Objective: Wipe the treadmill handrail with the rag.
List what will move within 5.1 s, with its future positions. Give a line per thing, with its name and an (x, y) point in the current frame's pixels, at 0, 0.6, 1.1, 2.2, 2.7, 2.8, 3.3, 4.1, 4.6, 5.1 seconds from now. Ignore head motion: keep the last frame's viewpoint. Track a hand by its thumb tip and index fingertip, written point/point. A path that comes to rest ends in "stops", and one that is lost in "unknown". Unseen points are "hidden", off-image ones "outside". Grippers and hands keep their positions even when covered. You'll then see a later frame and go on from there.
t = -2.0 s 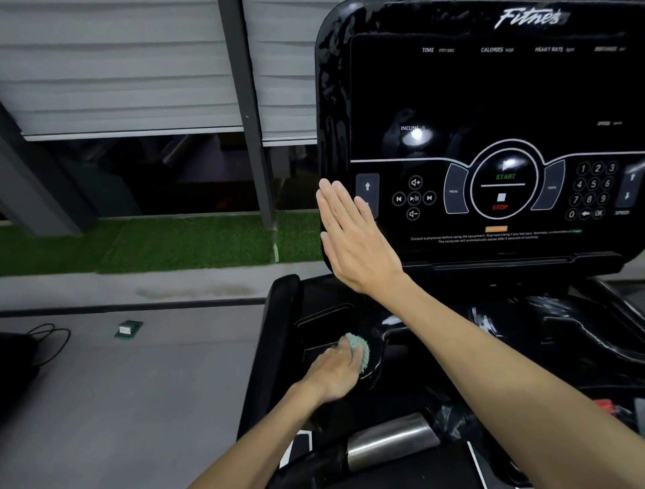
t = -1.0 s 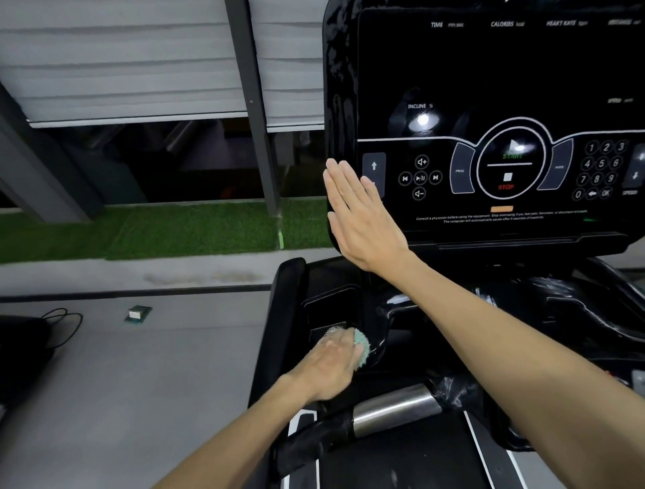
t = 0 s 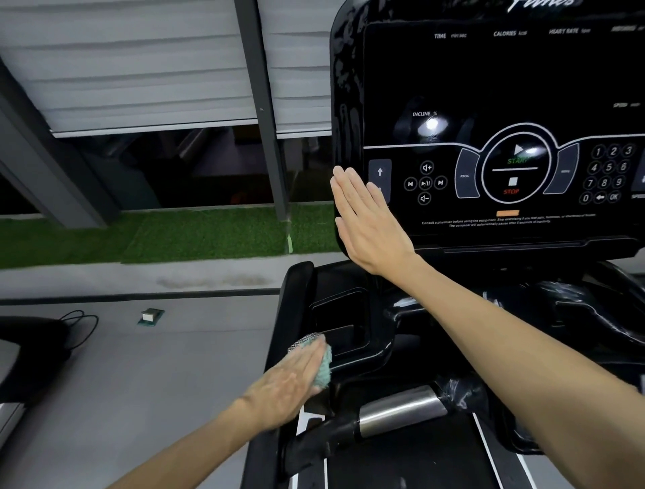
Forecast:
green mesh rag: (319, 360) (358, 338) (373, 344) (366, 330) (368, 320) (376, 315) (390, 320) (375, 331) (447, 310) (443, 318)
left hand: (319, 382)/(320, 343) (397, 348)/(375, 307) (359, 328)/(342, 303) (393, 212)/(391, 170) (386, 217)/(389, 170) (385, 217)/(389, 171) (386, 217)/(390, 173) (414, 214)/(406, 172) (424, 212)/(417, 169) (455, 206)/(448, 166)
right hand: (341, 215)/(339, 177) (341, 217)/(339, 178) (376, 310)/(365, 310) (376, 341)/(352, 324) (377, 324)/(351, 308) (393, 317)/(364, 300) (405, 314)/(376, 297) (386, 323)/(360, 312) (452, 303)/(423, 287) (458, 336)/(426, 328)

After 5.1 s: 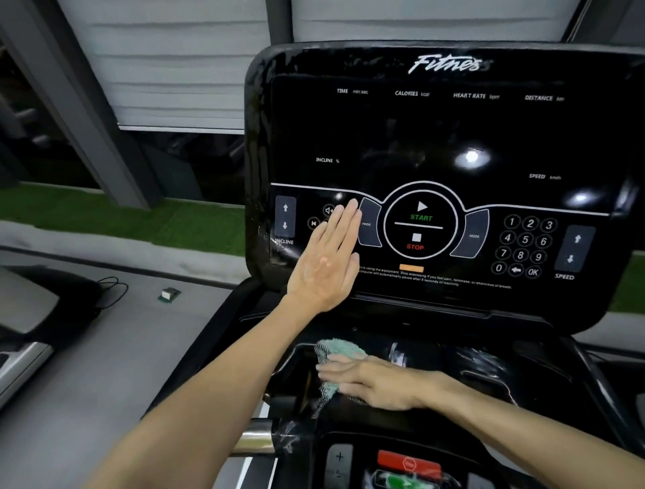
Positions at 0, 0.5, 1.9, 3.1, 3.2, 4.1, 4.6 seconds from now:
green mesh rag: (337, 359) (341, 359) (359, 360) (376, 379) (380, 382) (397, 369) (405, 367)
right hand: (342, 381)/(318, 365) (345, 358)/(325, 331) (370, 355)/(348, 329) (389, 387)/(358, 365) (393, 395)/(362, 373) (409, 370)/(385, 343) (417, 377)/(393, 352)

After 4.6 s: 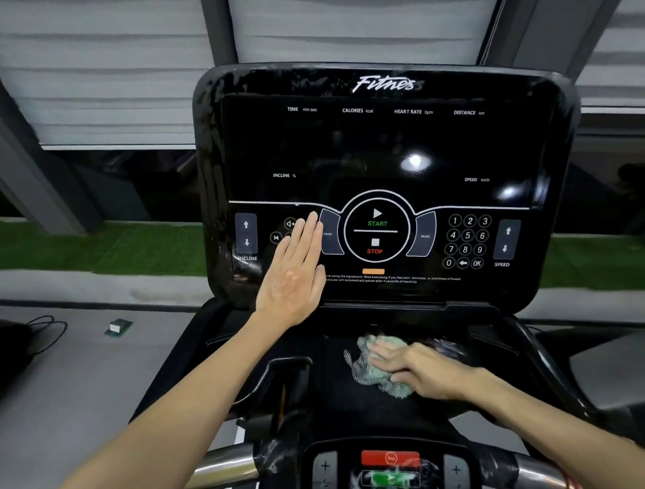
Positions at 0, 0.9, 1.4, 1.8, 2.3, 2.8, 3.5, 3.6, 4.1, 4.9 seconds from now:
green mesh rag: (377, 367) (373, 373) (376, 385) (395, 382) (412, 393) (350, 392) (418, 359) (417, 357) (442, 365) (416, 357)
left hand: (317, 264)/(314, 224) (393, 274)/(404, 235) (389, 276)/(400, 236) stops
right hand: (389, 374)/(364, 354) (384, 380)/(360, 341) (391, 394)/(365, 367) (416, 371)/(393, 372) (435, 384)/(411, 392) (370, 376)/(342, 382) (436, 357)/(409, 337) (445, 367)/(422, 350) (451, 368)/(451, 368) (433, 365)/(409, 343)

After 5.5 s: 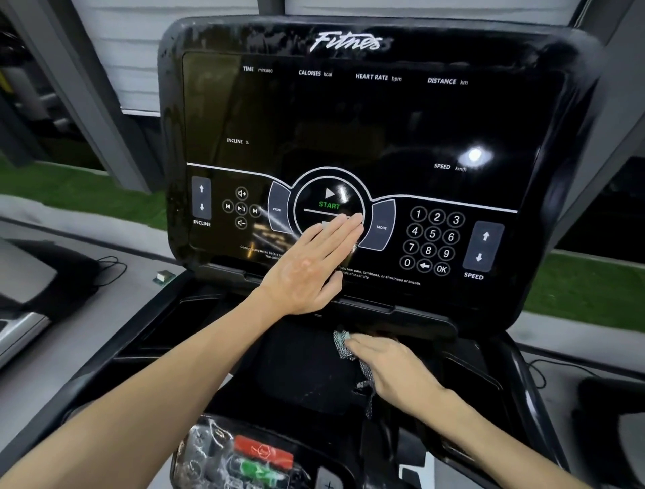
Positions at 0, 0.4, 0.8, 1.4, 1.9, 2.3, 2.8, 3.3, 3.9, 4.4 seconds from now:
green mesh rag: (349, 353) (294, 380) (334, 401) (347, 358) (349, 353) (345, 393) (380, 355) (347, 363) (334, 354) (336, 400)
right hand: (375, 365)/(347, 346) (313, 384)/(297, 385) (368, 389)/(340, 413) (358, 370)/(351, 368) (373, 376)/(355, 350) (375, 419)/(349, 403) (418, 394)/(387, 362) (381, 365)/(343, 345) (366, 388)/(340, 360) (381, 402)/(348, 412)

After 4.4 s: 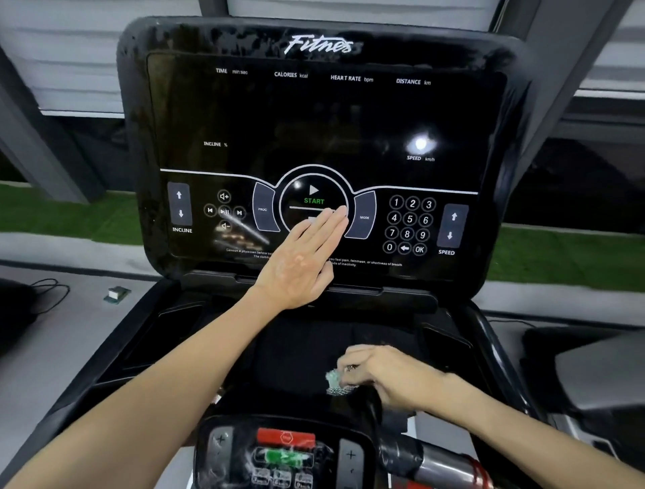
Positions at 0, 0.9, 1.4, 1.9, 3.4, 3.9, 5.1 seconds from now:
green mesh rag: (339, 382) (356, 331) (392, 341) (396, 347) (433, 389) (462, 411) (496, 425)
left hand: (325, 258)/(340, 217) (398, 266)/(416, 229) (395, 267)/(413, 229) (392, 269)/(412, 229) (421, 280)/(431, 240) stops
right hand: (379, 376)/(352, 390) (392, 354)/(354, 325) (417, 354)/(388, 337) (443, 375)/(400, 347) (424, 398)/(425, 395) (459, 412)/(451, 377) (508, 457)/(486, 410)

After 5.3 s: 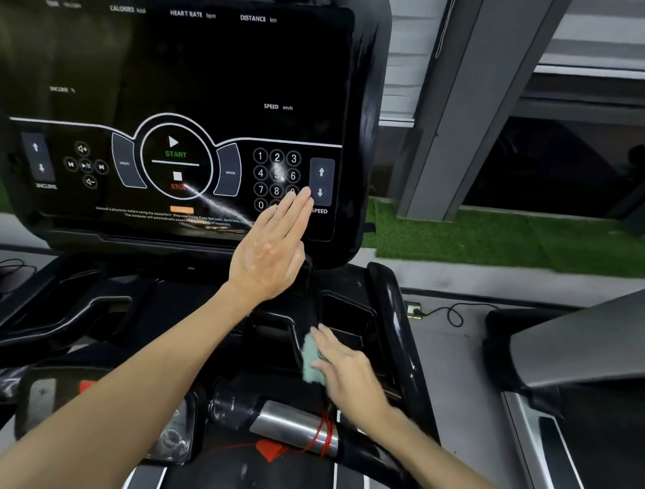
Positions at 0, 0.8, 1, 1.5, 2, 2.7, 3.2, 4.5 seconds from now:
green mesh rag: (312, 359) (319, 306) (324, 283) (338, 299) (356, 301) (358, 285) (364, 327) (330, 320)
right hand: (317, 357)/(313, 324) (326, 303)/(313, 283) (334, 277)/(330, 275) (342, 293)/(329, 276) (365, 300)/(347, 286) (364, 287)/(348, 280) (380, 334)/(358, 312) (328, 316)/(326, 309)

